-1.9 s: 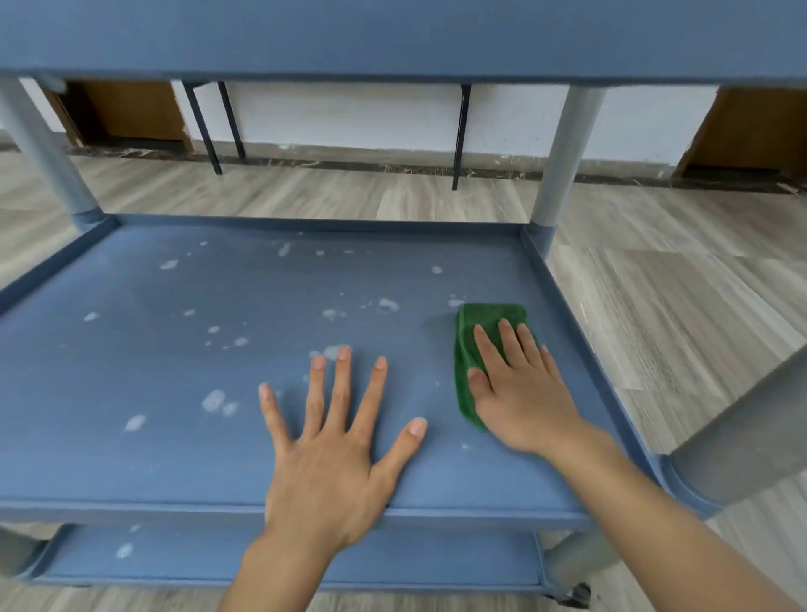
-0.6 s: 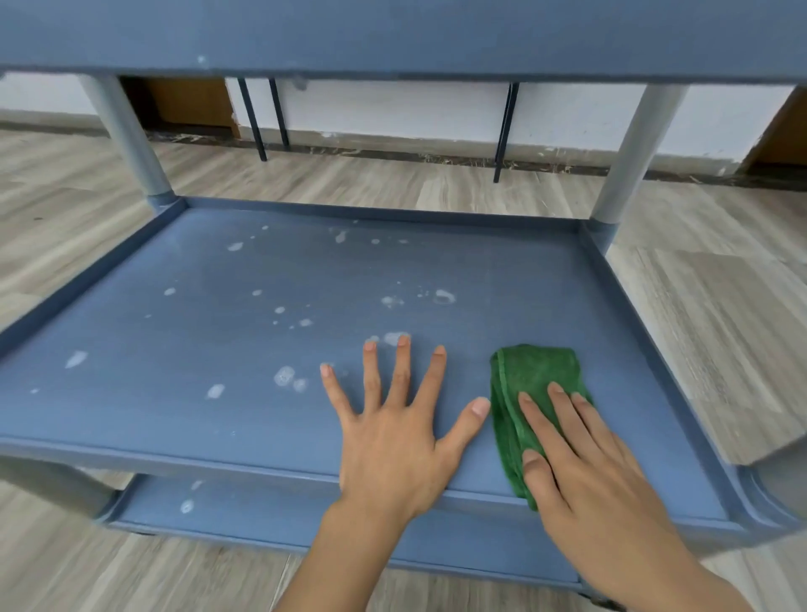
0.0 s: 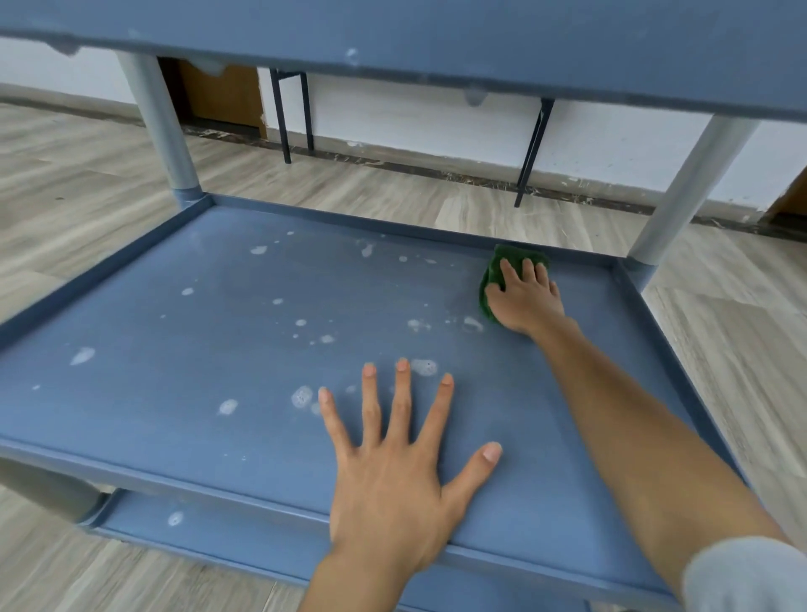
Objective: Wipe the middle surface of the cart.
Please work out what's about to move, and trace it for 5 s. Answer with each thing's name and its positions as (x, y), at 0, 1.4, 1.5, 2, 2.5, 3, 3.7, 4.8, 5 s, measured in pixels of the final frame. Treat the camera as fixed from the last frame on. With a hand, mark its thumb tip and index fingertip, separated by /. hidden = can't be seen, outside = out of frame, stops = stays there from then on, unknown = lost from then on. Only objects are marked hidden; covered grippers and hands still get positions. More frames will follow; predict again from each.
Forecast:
green cleaning cloth: (513, 280) (481, 295) (476, 275) (471, 288) (475, 442) (437, 288) (419, 344) (405, 257) (405, 259)
left hand: (487, 450)/(442, 390) (441, 423)/(404, 381) (440, 422)/(400, 380) (439, 414)/(396, 353) (421, 412)/(386, 353) (396, 397)/(360, 340) (321, 389)/(282, 336) (293, 403)/(274, 358) (288, 404)/(269, 346)
right hand: (493, 286)/(505, 262) (461, 293)/(476, 264) (458, 273)/(473, 248) (456, 299)/(466, 273) (462, 488)/(466, 413) (417, 289)/(431, 262) (406, 355)/(408, 315) (391, 257)/(404, 232) (391, 263)/(403, 238)

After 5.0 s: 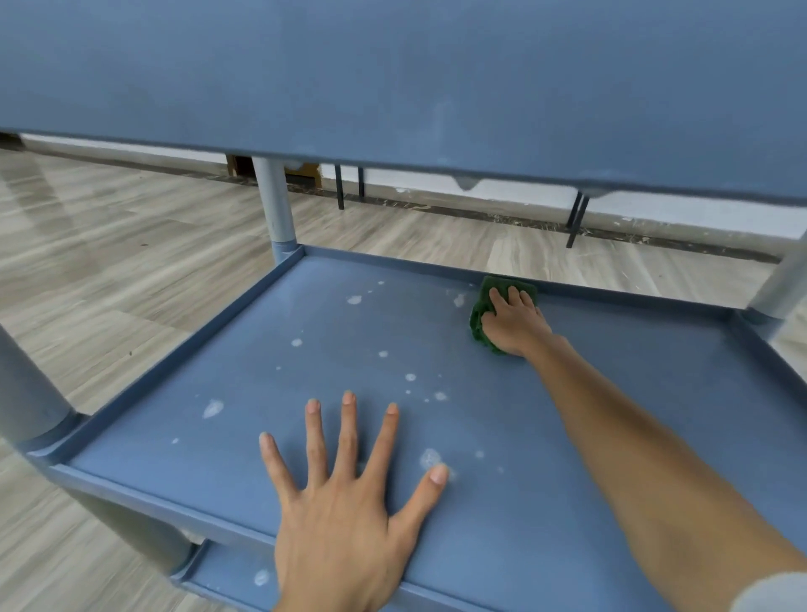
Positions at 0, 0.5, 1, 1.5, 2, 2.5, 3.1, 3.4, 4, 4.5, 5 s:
green cleaning cloth: (502, 310) (501, 461) (504, 490) (501, 458) (500, 314) (497, 333) (488, 473) (474, 351) (471, 306) (447, 474) (451, 356)
left hand: (438, 476)/(401, 406) (437, 475)/(390, 402) (432, 476)/(397, 396) (402, 485)/(388, 404) (405, 468)/(383, 428) (408, 477)/(385, 392) (410, 479)/(389, 396) (413, 479)/(391, 397) (411, 469)/(385, 387) (394, 460)/(371, 383) (325, 435)/(323, 371)
right hand: (490, 314)/(497, 289) (484, 478)/(487, 417) (482, 518)/(487, 444) (486, 467)/(494, 410) (487, 315)/(496, 293) (484, 340)/(491, 311) (480, 487)/(482, 416) (460, 358)/(467, 326) (458, 314)/(466, 291) (432, 504)/(437, 434) (438, 363)/(445, 330)

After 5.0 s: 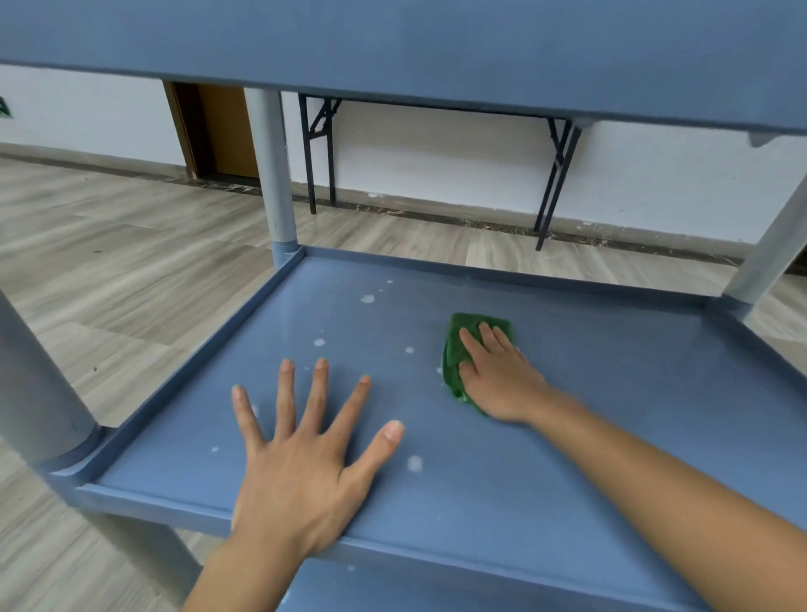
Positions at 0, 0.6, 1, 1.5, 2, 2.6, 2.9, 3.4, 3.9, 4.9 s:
green cleaning cloth: (475, 351) (464, 292) (461, 409) (451, 400) (431, 290) (427, 351) (422, 438) (418, 309) (408, 293) (386, 293)
left hand: (389, 431)/(368, 368) (400, 434)/(376, 367) (396, 432)/(369, 367) (400, 439)/(373, 370) (404, 444)/(382, 371) (393, 424)/(361, 367) (391, 429)/(361, 370) (325, 434)/(304, 362) (282, 423)/(271, 355) (280, 420)/(270, 374)
right hand: (465, 358)/(466, 326) (452, 305)/(457, 281) (449, 429)/(449, 378) (438, 419)/(440, 369) (421, 295)/(428, 274) (411, 369)/(419, 332) (402, 472)/(410, 410) (405, 313)/(413, 288) (395, 301)/(405, 280) (373, 295)/(383, 275)

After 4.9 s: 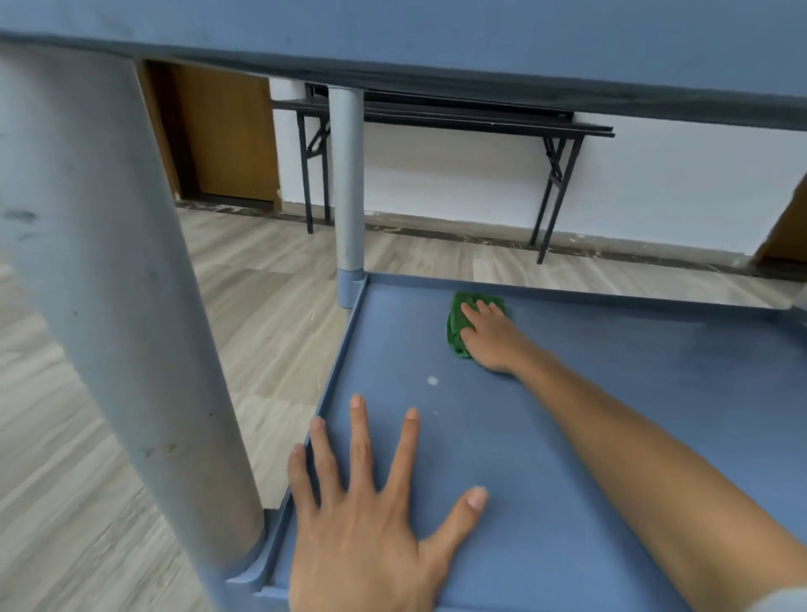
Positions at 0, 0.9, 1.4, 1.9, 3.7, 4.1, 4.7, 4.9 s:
green cleaning cloth: (475, 322) (500, 495) (449, 368) (439, 392) (346, 462) (398, 569) outside outside
left hand: (477, 489)/(415, 427) (475, 494)/(401, 404) (445, 550)/(392, 433) outside/(350, 500) (201, 541)/(240, 401) (241, 507)/(225, 380) outside/(554, 567) outside
right hand: (466, 326)/(467, 302) (503, 543)/(483, 458) (442, 381)/(440, 344) (429, 416)/(425, 371) (305, 485)/(326, 417) outside/(394, 553) outside outside

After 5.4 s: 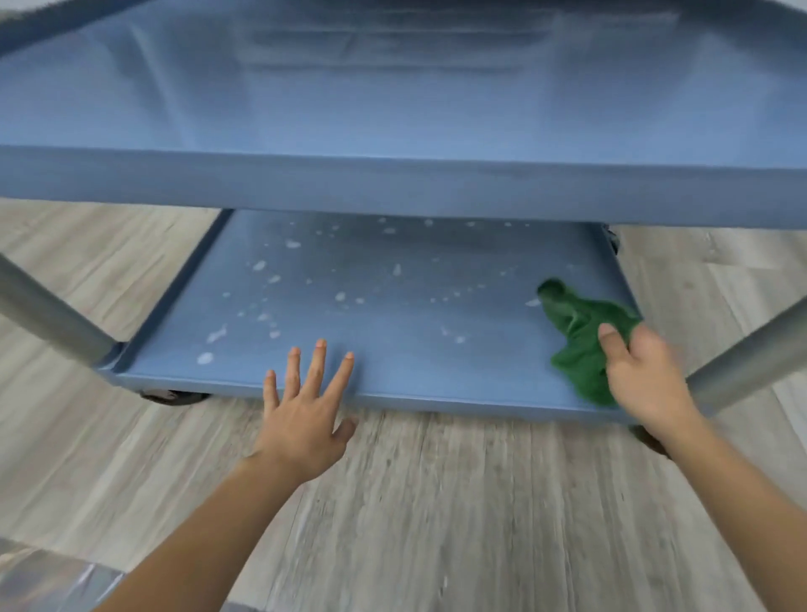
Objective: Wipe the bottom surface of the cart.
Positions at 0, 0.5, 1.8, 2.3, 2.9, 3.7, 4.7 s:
green cleaning cloth: (589, 338) (529, 340) (201, 352) (497, 358) (541, 325) (182, 326) (601, 312)
left hand: (356, 409)/(345, 349) (279, 417)/(255, 360) (174, 426)/(127, 372) (296, 413)/(274, 347) (283, 411)/(273, 355) (215, 423)/(195, 373) (327, 397)/(284, 331)
right hand: (599, 328)/(596, 346) (514, 363)/(528, 329) (212, 389)/(189, 352) (513, 406)/(493, 354) (515, 337)/(541, 310) (172, 361)/(166, 323) (597, 341)/(613, 317)

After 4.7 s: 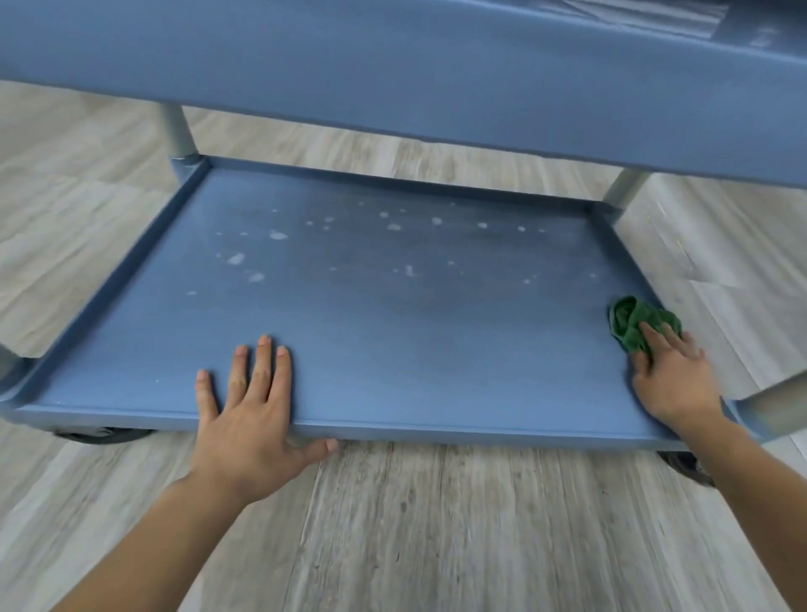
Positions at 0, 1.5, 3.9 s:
green cleaning cloth: (642, 326) (232, 258) (329, 210)
left hand: (341, 431)/(277, 343) (313, 432)/(279, 349) (336, 368)/(312, 330)
right hand: (641, 358)/(652, 332) (239, 299)/(231, 255) (335, 234)/(332, 213)

